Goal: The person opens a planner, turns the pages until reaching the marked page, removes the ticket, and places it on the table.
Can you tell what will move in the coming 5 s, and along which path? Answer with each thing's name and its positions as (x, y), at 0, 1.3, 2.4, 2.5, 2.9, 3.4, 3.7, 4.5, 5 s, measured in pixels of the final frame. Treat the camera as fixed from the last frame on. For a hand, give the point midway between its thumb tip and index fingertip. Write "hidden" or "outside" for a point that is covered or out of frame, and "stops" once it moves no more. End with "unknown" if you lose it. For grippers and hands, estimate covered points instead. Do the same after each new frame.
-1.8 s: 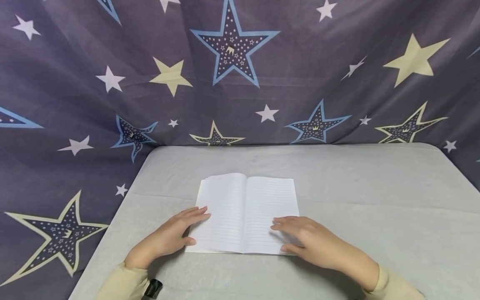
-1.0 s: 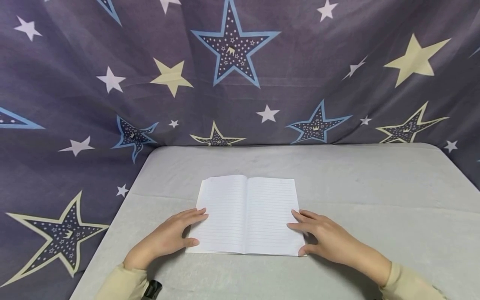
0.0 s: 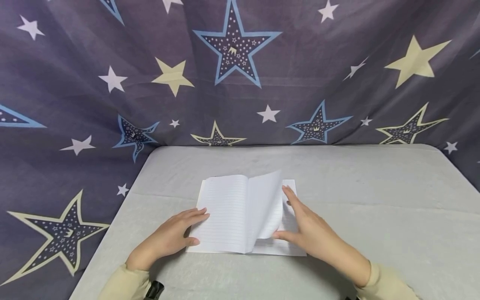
right hand: (272, 210) (231, 256) (287, 235) (288, 234) (287, 235) (285, 233) (284, 229) (270, 208) (235, 236)

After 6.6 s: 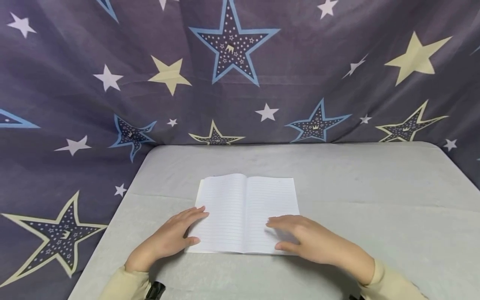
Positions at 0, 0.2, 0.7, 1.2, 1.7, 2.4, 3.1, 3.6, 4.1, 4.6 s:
right hand: (266, 234) (280, 234) (288, 237) (284, 236) (278, 220) (237, 229) (229, 251) (251, 237) (284, 229) (288, 234)

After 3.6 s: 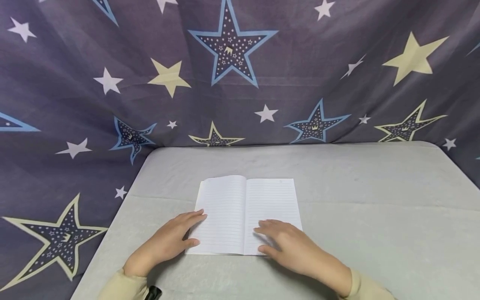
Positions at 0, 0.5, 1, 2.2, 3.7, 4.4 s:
right hand: (252, 238) (284, 229) (288, 235) (281, 224) (254, 218) (218, 231)

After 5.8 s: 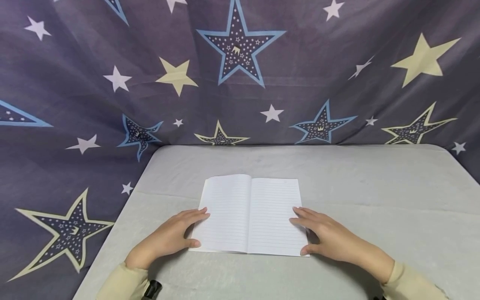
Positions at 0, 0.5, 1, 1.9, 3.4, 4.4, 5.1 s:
right hand: (290, 235) (289, 236) (281, 219) (238, 238) (293, 234) (280, 211) (236, 245)

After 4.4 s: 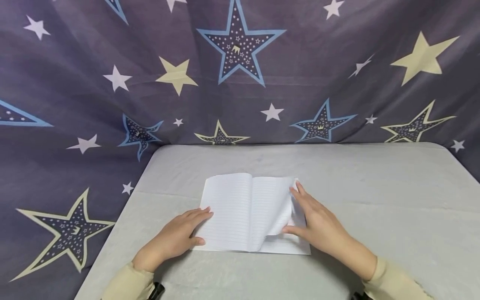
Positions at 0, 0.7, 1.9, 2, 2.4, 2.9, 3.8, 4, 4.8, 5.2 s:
right hand: (281, 210) (237, 244) (270, 239) (280, 235) (289, 232) (287, 232) (248, 226) (237, 242) (235, 263) (254, 227)

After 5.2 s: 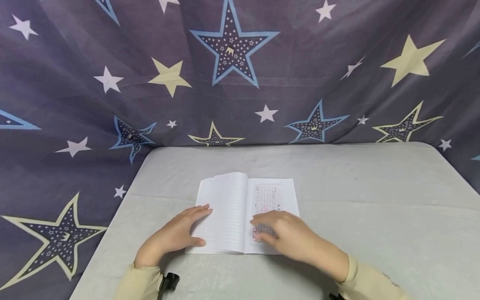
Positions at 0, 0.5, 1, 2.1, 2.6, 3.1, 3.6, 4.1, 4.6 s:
paper ticket with red print: (268, 205) (268, 205) (267, 216) (340, 195) stops
right hand: (249, 228) (268, 190) (267, 189) (334, 166) (332, 168) (332, 167) (323, 184) (293, 227) (290, 235)

